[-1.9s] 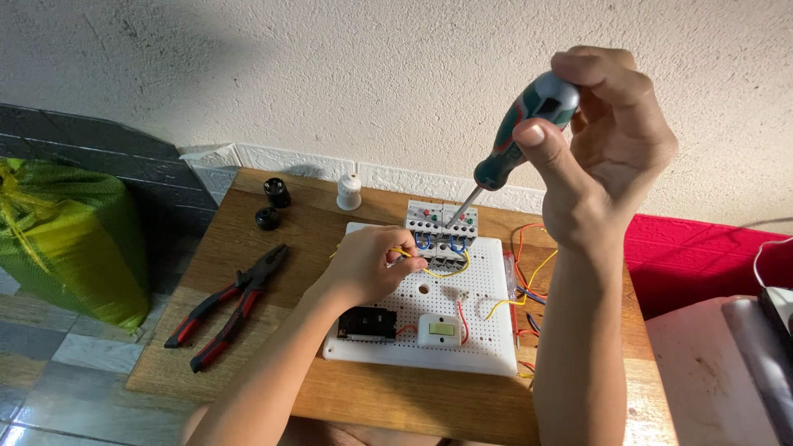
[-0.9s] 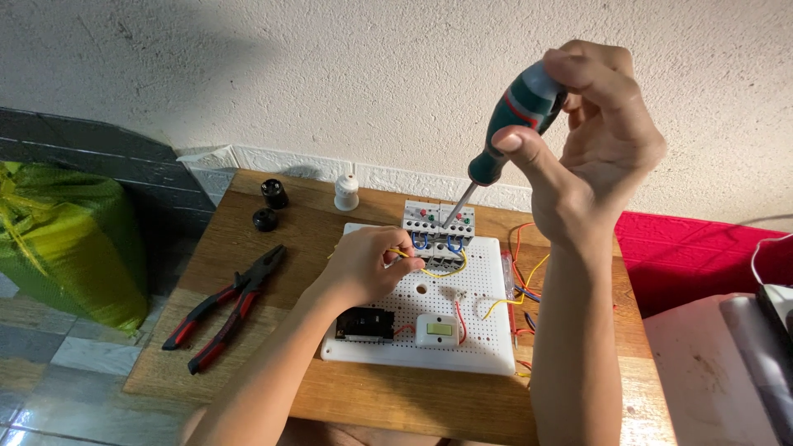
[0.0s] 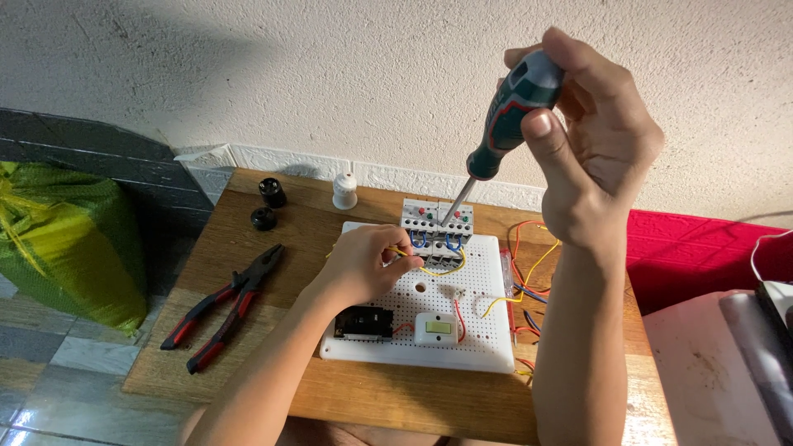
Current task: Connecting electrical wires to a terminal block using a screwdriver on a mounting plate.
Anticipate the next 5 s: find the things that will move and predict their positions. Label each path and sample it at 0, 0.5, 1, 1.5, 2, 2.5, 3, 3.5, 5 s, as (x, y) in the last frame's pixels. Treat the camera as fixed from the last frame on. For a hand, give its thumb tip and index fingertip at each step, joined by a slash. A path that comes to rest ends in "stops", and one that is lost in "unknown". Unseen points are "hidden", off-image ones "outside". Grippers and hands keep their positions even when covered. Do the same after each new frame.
right hand: (534, 116)/(556, 43) (502, 117)/(558, 43) (521, 123)/(555, 60) (539, 100)/(566, 31) (514, 112)/(561, 45) (533, 108)/(569, 27) (515, 129)/(549, 68) (528, 117)/(541, 53) (498, 141)/(525, 80)

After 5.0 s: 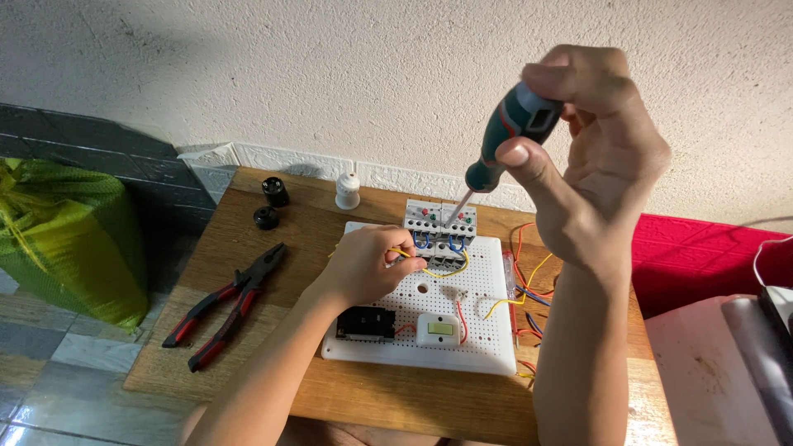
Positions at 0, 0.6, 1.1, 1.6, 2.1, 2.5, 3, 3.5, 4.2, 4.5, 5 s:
green-handled screwdriver: (498, 154) (505, 154) (490, 150) (504, 154) (496, 155) (505, 158) (505, 155) (506, 164) (512, 162) (514, 158) (512, 164)
yellow wire: (401, 253) (402, 252) (399, 253) (401, 253) (399, 253) (400, 254) (401, 254) (404, 254) (405, 281) stops
left hand: (422, 262)/(404, 268) (422, 262)/(404, 269) (423, 262)/(404, 269) (422, 261)/(404, 267) (422, 261)/(403, 268) (422, 262)/(404, 268) (422, 262)/(404, 267) (422, 261)/(403, 268) (417, 243)/(384, 237) (434, 264)/(403, 183) (428, 269)/(423, 209)
right hand: (507, 143)/(535, 82) (525, 131)/(556, 73) (517, 140)/(527, 66) (517, 134)/(553, 69) (529, 142)/(541, 91) (517, 147)/(555, 94) (538, 133)/(574, 75) (554, 153)/(558, 104) (531, 146)/(557, 110) (511, 146)/(553, 97) (505, 142)/(554, 98)

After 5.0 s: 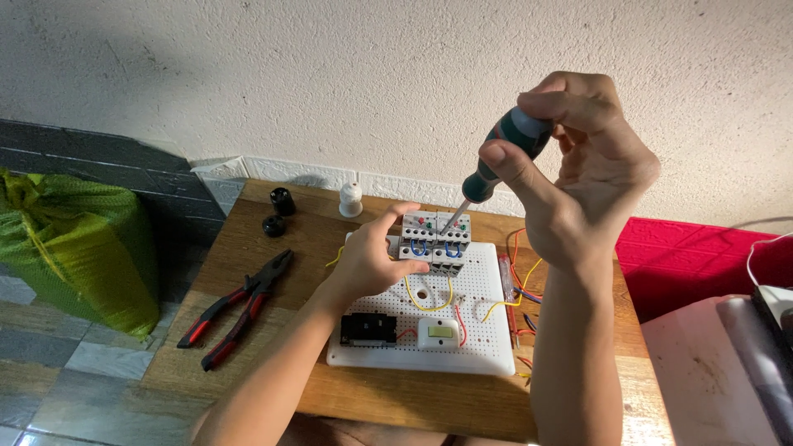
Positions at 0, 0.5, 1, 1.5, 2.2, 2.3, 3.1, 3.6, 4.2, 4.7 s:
green-handled screwdriver: (493, 167) (493, 179) (481, 180) (488, 178) (489, 170) (483, 171) (473, 173) (471, 171) (480, 169) (477, 168)
yellow wire: (404, 275) (404, 275) (404, 275) (404, 275) (404, 275) (404, 275) (404, 275) (404, 275) (380, 260) (384, 277)
left hand: (426, 270)/(421, 214) (422, 275)/(420, 215) (422, 276)/(420, 213) (423, 276)/(419, 209) (425, 274)/(421, 208) (424, 275)/(420, 207) (425, 275)/(419, 206) (424, 276)/(419, 208) (410, 280)/(406, 207) (391, 282)/(383, 279)
right hand: (487, 148)/(527, 110) (494, 164)/(524, 117) (496, 164)/(495, 115) (484, 159)/(525, 104) (494, 149)/(521, 99) (481, 157)/(513, 100) (507, 166)/(504, 126) (486, 161)/(512, 114) (527, 156)/(528, 96) (525, 156)/(526, 95)

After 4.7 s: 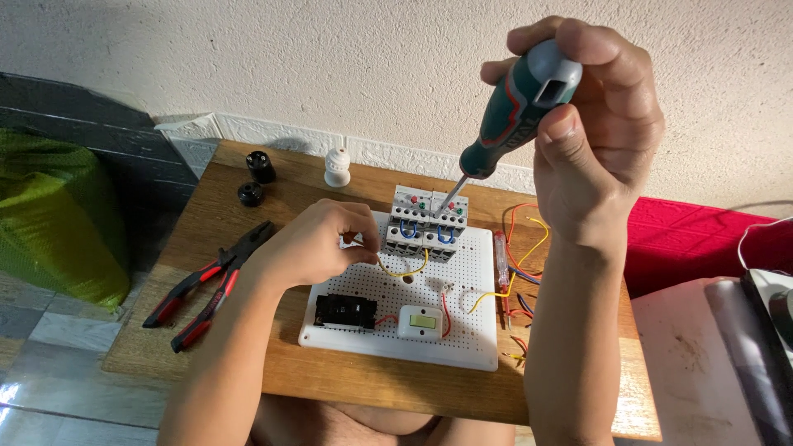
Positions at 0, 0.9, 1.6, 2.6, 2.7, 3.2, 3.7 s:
green-handled screwdriver: (496, 135) (500, 135) (504, 125) (512, 136) (511, 136) (512, 138) (507, 142)
yellow wire: (377, 259) (387, 271) (386, 256) (374, 230) (376, 233) (386, 255) (389, 243)
left hand: (381, 260)/(373, 257) (388, 276)/(385, 274) (385, 255)/(381, 258) (377, 223)/(371, 232) (380, 225)/(373, 226) (384, 233)/(382, 246) (409, 283)/(387, 293)
right hand: (559, 121)/(566, 41) (556, 113)/(563, 40) (510, 97)/(577, 21) (537, 109)/(580, 43) (537, 109)/(580, 43) (531, 124)/(581, 50) (527, 135)/(572, 54)

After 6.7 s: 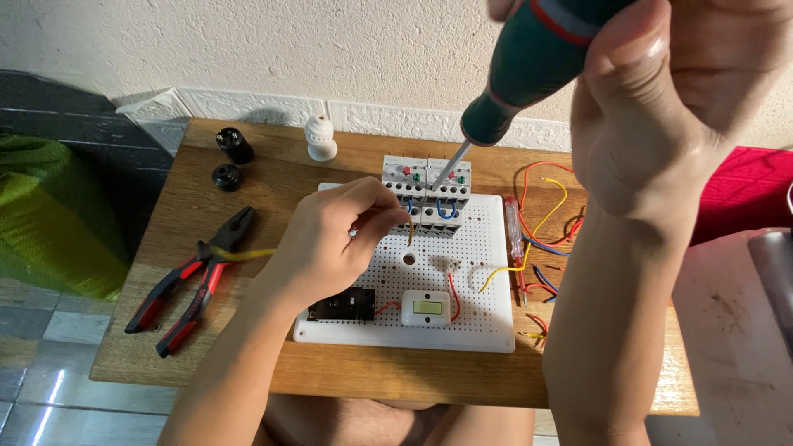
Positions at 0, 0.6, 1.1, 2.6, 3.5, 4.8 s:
green-handled screwdriver: (511, 87) (509, 73) (515, 71) (521, 70) (520, 69) (547, 73)
yellow wire: (347, 235) (352, 224) (389, 241) (377, 236) (354, 239) (359, 211)
left hand: (400, 212)/(391, 221) (402, 214)/(387, 232) (409, 234)/(419, 236) (377, 241)/(373, 258) (382, 236)/(388, 224) (372, 224)/(362, 240)
right hand: (608, 17)/outside outside outside outside outside (550, 29)/outside

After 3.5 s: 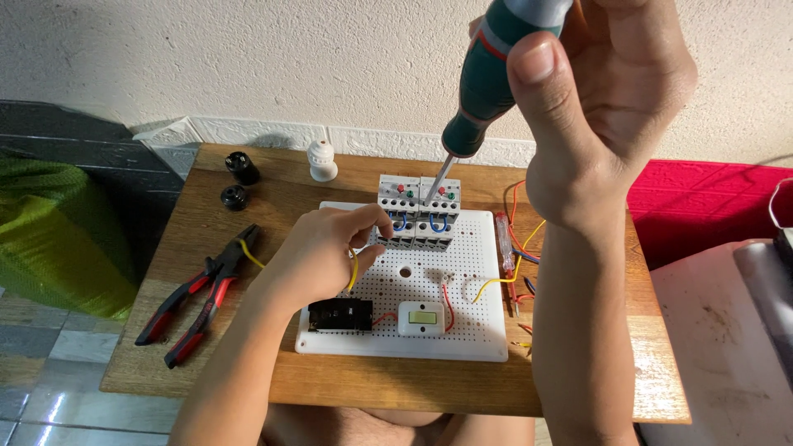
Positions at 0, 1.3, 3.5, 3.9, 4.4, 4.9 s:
yellow wire: (352, 251) (355, 225) (358, 209) (356, 179) (360, 198) (347, 192)
left hand: (379, 249)/(384, 237) (368, 237)/(358, 251) (400, 231)/(410, 226) (409, 231)/(407, 229) (417, 230)/(401, 232) (425, 227)/(400, 250)
right hand: (535, 46)/outside (491, 75)/outside (509, 55)/(519, 81) (500, 82)/(514, 108) (523, 64)/(544, 97) unknown

